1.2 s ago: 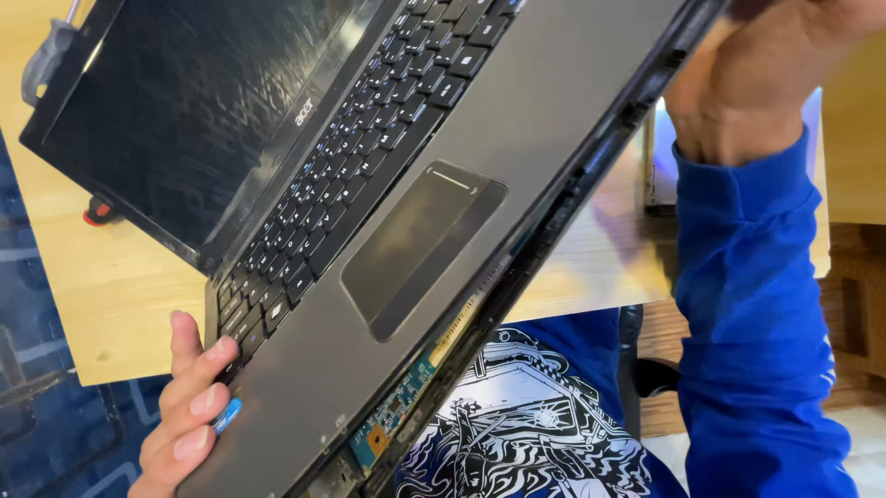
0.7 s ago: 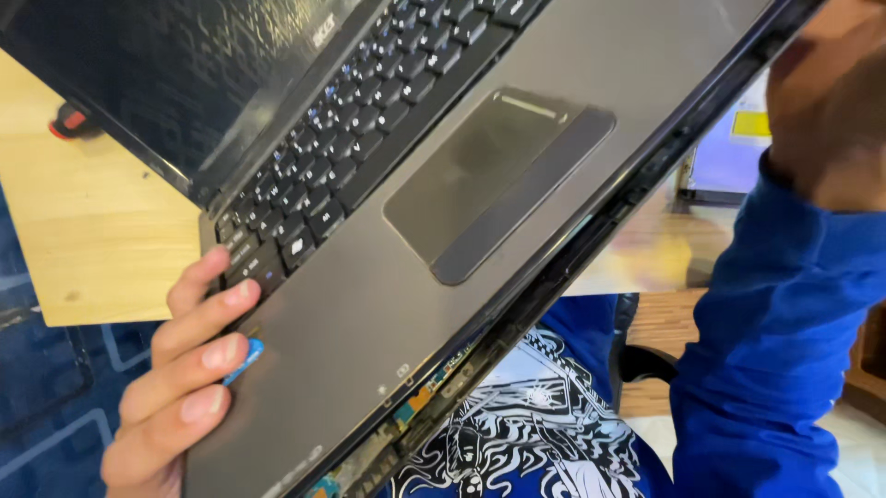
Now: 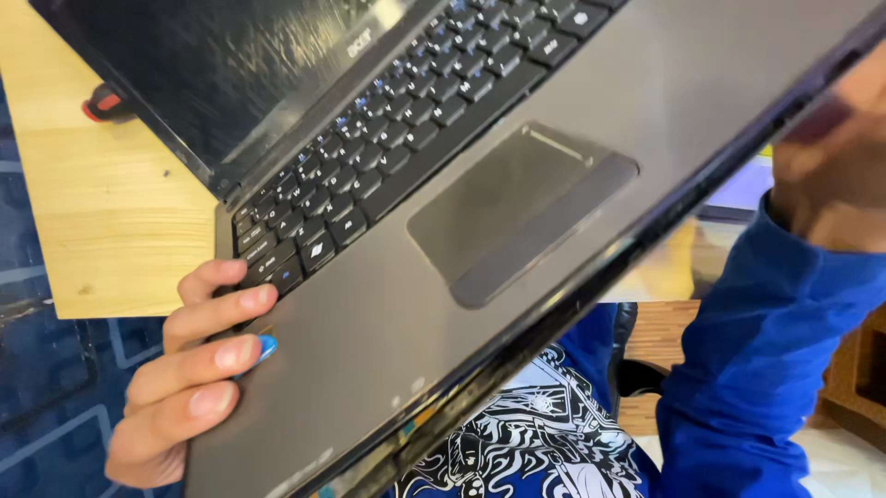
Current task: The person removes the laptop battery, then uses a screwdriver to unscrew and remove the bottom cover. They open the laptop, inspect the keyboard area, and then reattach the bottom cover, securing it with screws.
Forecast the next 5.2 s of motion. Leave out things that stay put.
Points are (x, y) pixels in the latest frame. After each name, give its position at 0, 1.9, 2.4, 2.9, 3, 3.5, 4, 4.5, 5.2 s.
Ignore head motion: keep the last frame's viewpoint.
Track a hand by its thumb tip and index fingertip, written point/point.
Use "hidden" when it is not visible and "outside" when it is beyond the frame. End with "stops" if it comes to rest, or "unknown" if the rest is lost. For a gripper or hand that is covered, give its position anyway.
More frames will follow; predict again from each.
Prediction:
black Acer laptop: (401, 194) (461, 73) (517, 201) (512, 183) (493, 181) (457, 148) outside outside outside
red and black screwdriver with red collar: (108, 104) (108, 104) (232, 148) (161, 119) (166, 122) (161, 163) stops
left hand: (214, 409)/(216, 399) (62, 255)/(72, 186) (248, 169)/(212, 104) (176, 135)/(148, 110) (181, 131)/(143, 102) (64, 235)/(127, 181) outside outside outside
right hand: outside/(831, 7) (810, 96)/outside outside outside outside outside outside outside outside

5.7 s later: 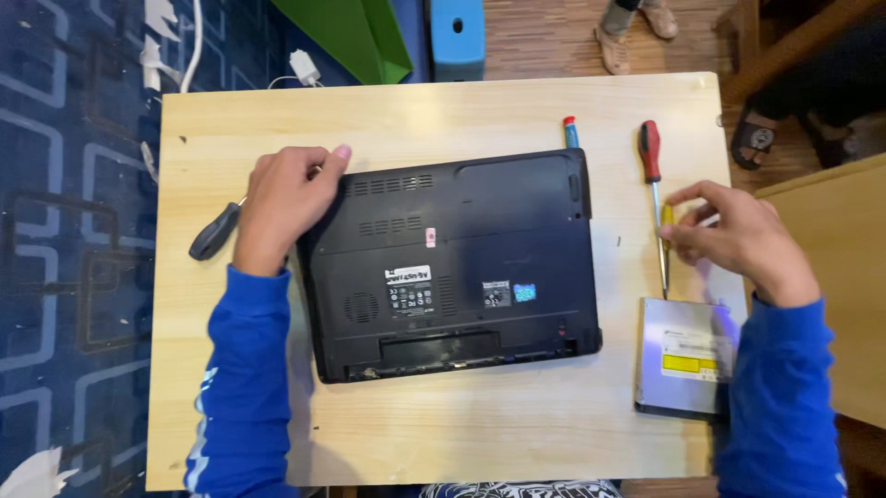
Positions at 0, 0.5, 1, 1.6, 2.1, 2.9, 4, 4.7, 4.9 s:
black Acer laptop: (450, 267) (456, 272) (454, 294) (452, 294) (444, 282) stops
small yellow screwdriver: (667, 221) (709, 187) (614, 216) (607, 224) (581, 233) (583, 217) (616, 190) (611, 197) (608, 178)
black laptop bottom cover panel: (450, 201) (455, 203) (451, 224) (450, 223) (421, 221) stops
left hand: (343, 148)/(315, 196) (374, 172)/(361, 188) (367, 203)/(363, 204) (366, 202)/(366, 202) (453, 203)/(464, 185) (565, 234)/(568, 231) (537, 217)/(553, 215) (513, 201)/(531, 184) (497, 192)/(508, 181)
right hand: (662, 228)/(667, 211) (715, 184)/(712, 172) (607, 208)/(626, 198) (598, 215)/(617, 206) (577, 226)/(572, 212) (575, 219)/(587, 190) (596, 187)/(604, 158) (589, 187)/(609, 162) (590, 162)/(616, 139)

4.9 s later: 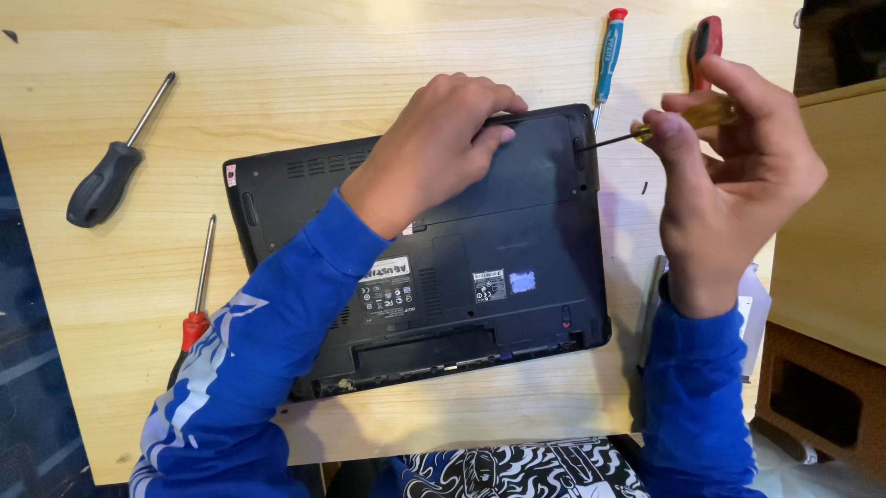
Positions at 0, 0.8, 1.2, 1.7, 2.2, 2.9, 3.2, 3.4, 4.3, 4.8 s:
small yellow screwdriver: (671, 125) (449, 202) (404, 224) (388, 229) (395, 183) (486, 205) (458, 235) (476, 276) (439, 269) (486, 252)
left hand: (504, 131)/(519, 115) (360, 173)/(376, 153) (379, 201)/(396, 209) (416, 228)/(411, 228) (422, 214)/(405, 215) (405, 245)/(413, 172) (395, 242)/(404, 178) (395, 240)/(405, 181) (404, 239)/(404, 184) (404, 212)/(402, 195)
right hand: (655, 102)/(703, 66) (439, 193)/(446, 166) (420, 209)/(393, 192) (400, 230)/(376, 185) (393, 188)/(389, 135) (450, 187)/(496, 182) (455, 242)/(488, 242) (450, 266)/(486, 282) (431, 267)/(449, 306) (489, 252)/(508, 299)

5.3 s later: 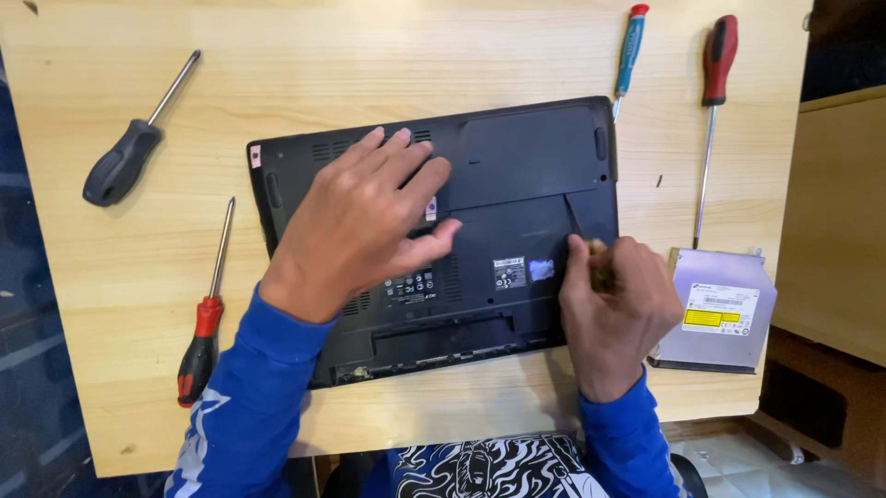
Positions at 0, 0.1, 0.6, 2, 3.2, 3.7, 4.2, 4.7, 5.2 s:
black Acer laptop: (446, 246) (446, 246) (446, 246) (446, 223) (446, 250) (449, 248) (441, 250) (442, 263) (442, 263)
small yellow screwdriver: (592, 252) (592, 260) (624, 249) (609, 206) (668, 228) (635, 199) (594, 196) (557, 214) (580, 250)
black laptop bottom cover panel: (457, 163) (457, 163) (457, 163) (432, 157) (443, 180) (443, 180) (443, 180) (443, 180) (455, 178)
left hand: (454, 218)/(445, 173) (498, 227)/(494, 153) (532, 162)/(559, 159) (572, 155)/(570, 155) (570, 197)/(592, 191) (562, 179)/(586, 226) (560, 195)/(559, 218) (428, 233)/(451, 190) (448, 196)/(448, 212)
right hand: (582, 235)/(593, 276) (584, 235)/(591, 272) (627, 243)/(620, 266) (620, 209)/(622, 208) (629, 221)/(637, 194) (607, 219)/(598, 161) (593, 219)/(572, 149) (575, 235)/(558, 209) (582, 251)/(584, 252)

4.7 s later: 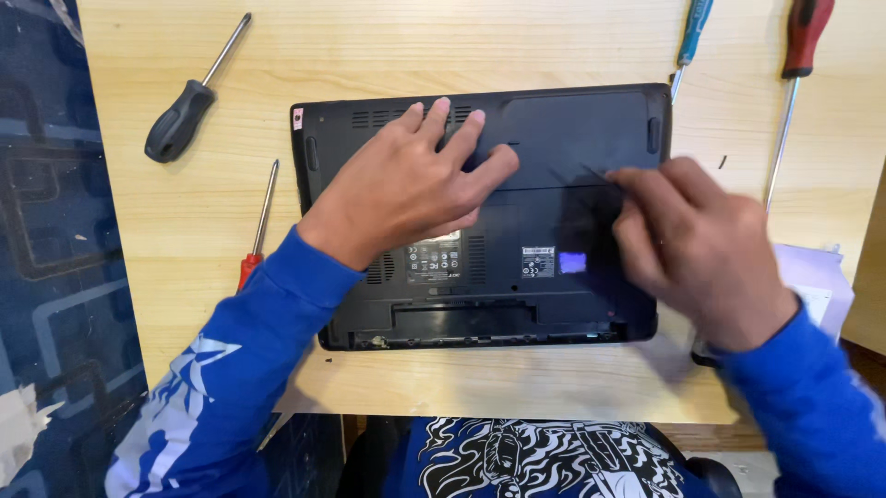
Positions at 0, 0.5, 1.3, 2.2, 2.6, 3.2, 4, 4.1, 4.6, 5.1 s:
black Acer laptop: (485, 221) (485, 221) (485, 221) (485, 221) (485, 221) (485, 221) (485, 221) (485, 221) (485, 221) (485, 267)
small yellow screwdriver: (609, 180) (632, 222) (672, 217) (676, 225) (669, 223) (673, 260) (649, 294) (649, 292) (667, 291) (668, 264)
black laptop bottom cover panel: (498, 138) (501, 138) (508, 121) (485, 41) (485, 17) (493, 10) (468, 14) stops
left hand: (470, 198)/(496, 150) (493, 157)/(492, 172) (478, 175)/(494, 123) outside/(449, 18) outside outside (415, 184)/(413, 133) (416, 188)/(413, 137) (386, 188)/(363, 128) (353, 202)/(338, 149)
right hand: (627, 203)/(611, 175) (634, 223)/(636, 224) (675, 217)/(677, 219) (680, 220)/(677, 224) (677, 225)/(674, 226) (646, 235)/(669, 218) (621, 276)/(646, 262) (623, 278)/(646, 264) (640, 267)/(670, 252) (640, 238)/(667, 219)

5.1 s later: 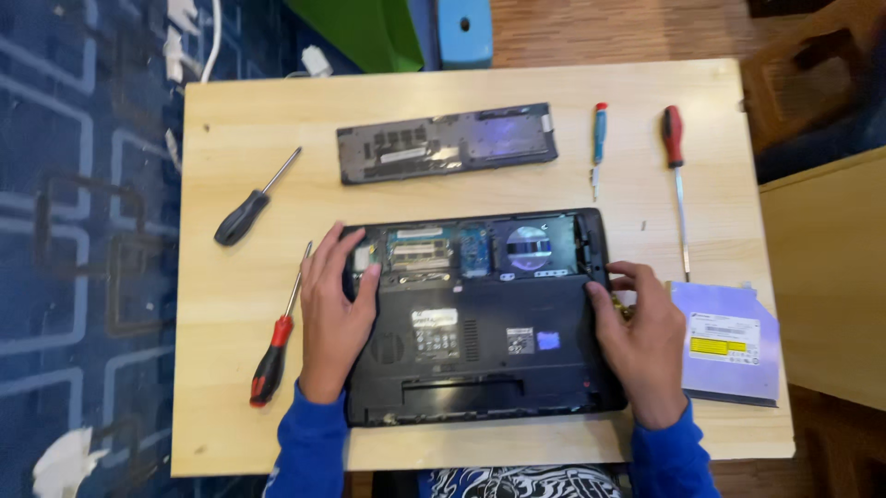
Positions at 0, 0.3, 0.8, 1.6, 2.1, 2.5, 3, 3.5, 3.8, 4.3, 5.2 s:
small yellow screwdriver: (619, 304) (622, 304) (626, 307) (625, 299) (566, 285) (489, 288) (447, 248) (455, 250) (452, 254) (444, 259) (544, 223)
left hand: (372, 265)/(363, 228) (349, 260)/(342, 234) (346, 264)/(347, 260) (333, 255)/(337, 247) (313, 252)/(320, 238) (337, 254)/(336, 233) (347, 258)/(348, 235) (333, 258)/(334, 235) (330, 263)/(329, 239) (326, 268)/(321, 245) (355, 269)/(332, 251)
right hand: (594, 285)/(611, 269) (604, 284)/(614, 272) (601, 282)/(614, 268) (608, 278)/(614, 264) (549, 284)/(555, 260) (464, 302)/(463, 287) (426, 259)/(426, 254) (429, 260)/(435, 249) (430, 260)/(434, 245) (425, 268)/(433, 257) (517, 224)/(531, 210)

